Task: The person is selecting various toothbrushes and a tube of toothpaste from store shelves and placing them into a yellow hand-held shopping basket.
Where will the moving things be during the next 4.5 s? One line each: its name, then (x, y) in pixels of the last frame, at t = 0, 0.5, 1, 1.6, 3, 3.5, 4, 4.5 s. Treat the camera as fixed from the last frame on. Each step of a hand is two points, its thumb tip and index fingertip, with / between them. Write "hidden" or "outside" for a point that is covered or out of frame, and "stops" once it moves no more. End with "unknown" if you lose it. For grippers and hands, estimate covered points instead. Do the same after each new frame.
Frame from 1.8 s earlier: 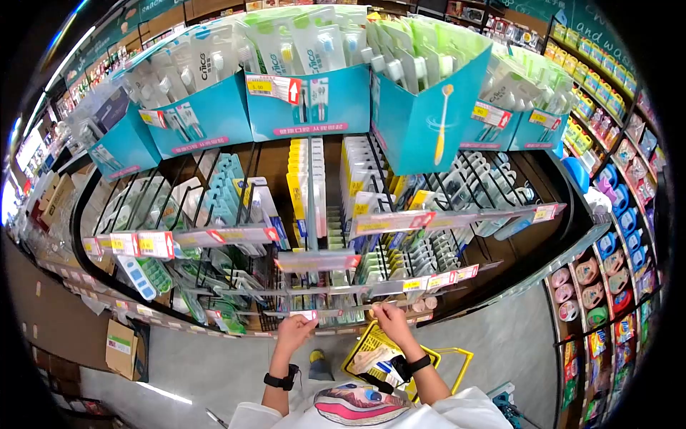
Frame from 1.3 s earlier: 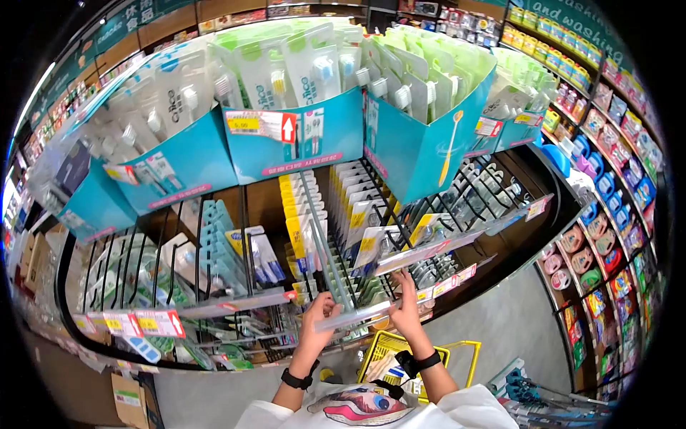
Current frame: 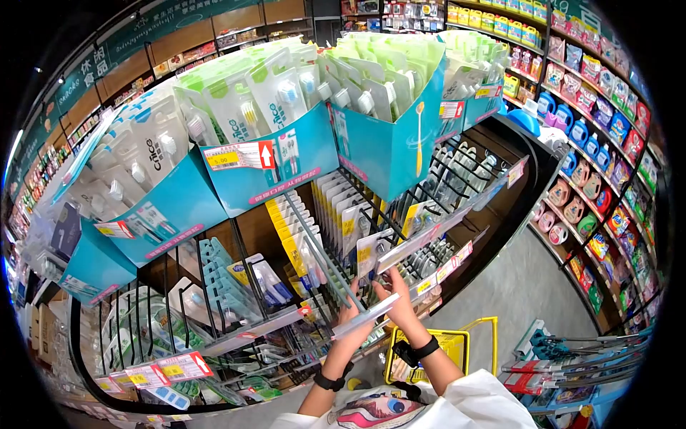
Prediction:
toothbrush in white and blue blister pack: (372, 261) (364, 277) (375, 320) (463, 411) outside hidden hidden hidden
left hand: (377, 307)/(355, 279) (380, 316)/(360, 293) (371, 343)/(357, 338) (434, 414)/(428, 412) outside outside outside outside
right hand: (375, 282)/(383, 264) (379, 295)/(385, 271) (381, 345)/(385, 330) (451, 405)/(449, 403) outside outside outside outside

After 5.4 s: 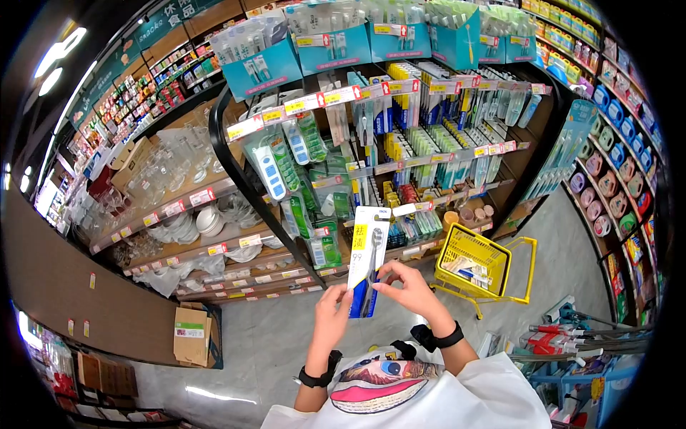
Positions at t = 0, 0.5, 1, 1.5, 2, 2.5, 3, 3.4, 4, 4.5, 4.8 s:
toothbrush in white and blue blister pack: (367, 262) (379, 267) (407, 267) (421, 250) (439, 244) (460, 243) (478, 237) (476, 244) (454, 263) (441, 266) (441, 269)
left hand: (351, 290)/(350, 286) (365, 285)/(366, 282) (411, 274)/(408, 270) (440, 257)/(431, 252) (460, 246)/(450, 243) (478, 242)/(472, 239) (492, 214)/(488, 213) (486, 211)/(481, 215) (470, 226)/(465, 231) (456, 234)/(453, 238) (456, 235)/(454, 237)
right hand: (377, 285)/(382, 275) (396, 283)/(398, 275) (429, 268)/(432, 257) (448, 246)/(449, 235) (465, 238)/(465, 229) (486, 233)/(487, 226) (500, 212)/(503, 210) (497, 210)/(498, 210) (482, 227)/(480, 229) (462, 238)/(460, 237) (462, 241)/(460, 240)

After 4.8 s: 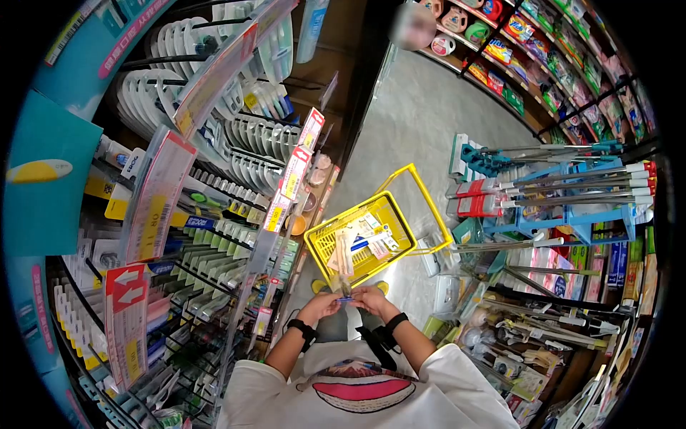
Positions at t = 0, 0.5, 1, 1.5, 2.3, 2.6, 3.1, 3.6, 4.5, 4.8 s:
toothbrush in white and blue blister pack: (344, 291) (345, 290) (358, 210) stops
left hand: (340, 292)/(340, 295) (343, 298)/(344, 300) (335, 295)/(335, 296) (303, 313)/(304, 312) (363, 349)/(364, 352) (362, 347)/(363, 347) (362, 355)/(364, 356) (365, 354)/(362, 354) (348, 307)/(350, 311) (348, 232)/(343, 238)
right hand: (353, 294)/(348, 290) (357, 295)/(354, 292) (359, 292)/(359, 286) (397, 298)/(399, 298) (441, 281)/(441, 280) (450, 289)/(451, 288) (444, 292)/(444, 290) (449, 292)/(451, 293) (436, 251)/(437, 251) (413, 196)/(412, 194)

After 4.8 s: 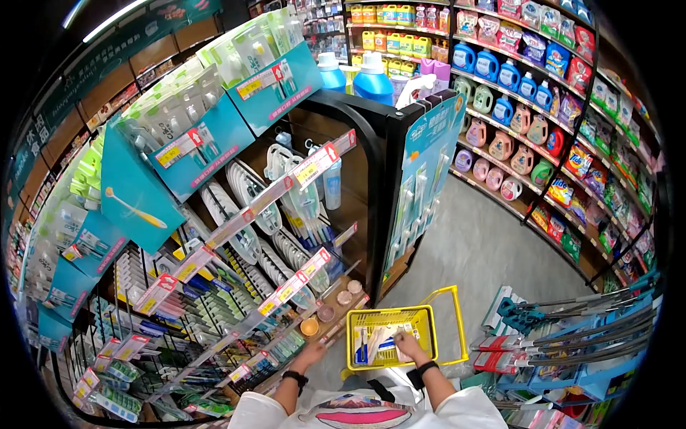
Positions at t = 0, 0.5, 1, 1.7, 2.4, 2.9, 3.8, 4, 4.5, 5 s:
light blue capped tube with hanging loop: (332, 181) (332, 181) (325, 182) (341, 194) (373, 227) (344, 265) (309, 359) (313, 368) (312, 353) (307, 371)
left hand: (328, 344)/(324, 347) (349, 225)/(339, 209) (304, 169)/(319, 164) (303, 179)/(322, 177) (386, 231)/(376, 224) (358, 274)/(353, 266) (315, 385)/(320, 376) (303, 390)/(320, 379) (314, 405)/(318, 396) (277, 413)/(308, 410)
right hand: (394, 336)/(397, 335) (349, 216)/(356, 200) (335, 195)/(340, 180) (352, 198)/(347, 195) (391, 225)/(375, 230) (379, 298)/(360, 290) (322, 369)/(305, 358) (323, 383)/(298, 373) (312, 373)/(303, 357) (314, 387)/(305, 370)

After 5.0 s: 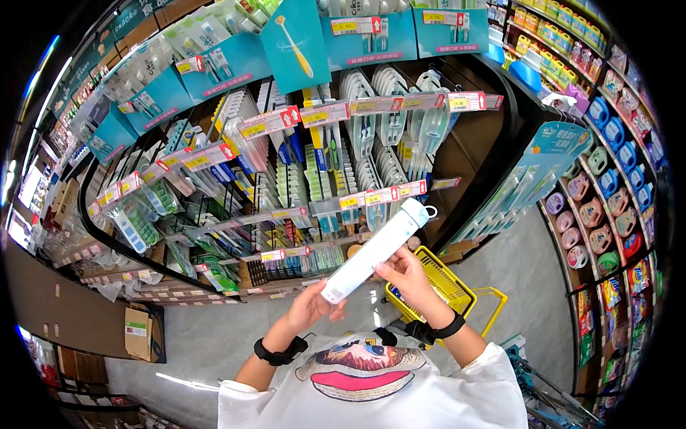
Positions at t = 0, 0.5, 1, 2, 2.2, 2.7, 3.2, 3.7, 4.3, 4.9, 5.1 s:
light blue capped tube with hanging loop: (374, 251) (383, 261) (372, 269) (368, 285) (368, 285) (358, 291) (358, 288) (356, 289) (360, 284) (374, 286) (401, 289)
left hand: (319, 276)/(349, 291) (338, 295)/(331, 273) (335, 304)/(322, 274) (327, 307)/(331, 310) (329, 309)/(333, 309) (321, 320)/(322, 307) (322, 318)/(313, 302) (318, 319)/(308, 303) (321, 309)/(324, 299) (328, 297)/(336, 296) (339, 291)/(345, 293)
right hand: (377, 263)/(375, 247) (389, 272)/(383, 250) (386, 274)/(376, 260) (385, 272)/(376, 288) (384, 275)/(377, 289) (373, 284)/(367, 298) (376, 283)/(365, 281) (371, 288)/(363, 283) (388, 267)/(377, 268) (410, 278)/(403, 269) (427, 267)/(419, 261)

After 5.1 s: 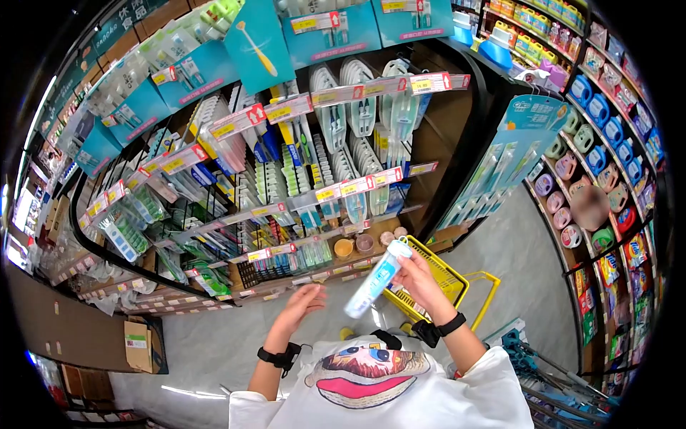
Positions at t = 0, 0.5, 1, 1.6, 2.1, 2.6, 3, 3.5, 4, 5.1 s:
light blue capped tube with hanging loop: (377, 279) (436, 264) (476, 253) (478, 246) (460, 259) (448, 262) (431, 263) (435, 257) (437, 271) (471, 273)
left hand: (316, 286)/(324, 287) (412, 287)/(414, 288) (471, 286)/(464, 293) (474, 280)/(467, 288) (482, 274)/(467, 242) (460, 250)/(452, 249) (426, 231)/(422, 237) (446, 255)/(441, 254) (430, 263)/(437, 271) (476, 295)/(471, 297)
right hand: (402, 255)/(394, 249) (462, 241)/(452, 236) (484, 227)/(476, 234) (481, 238)/(474, 239) (459, 267)/(455, 254) (456, 280)/(450, 258) (449, 295)/(443, 282) (451, 302)/(448, 300) (472, 255)/(468, 247) (482, 266)/(475, 265)

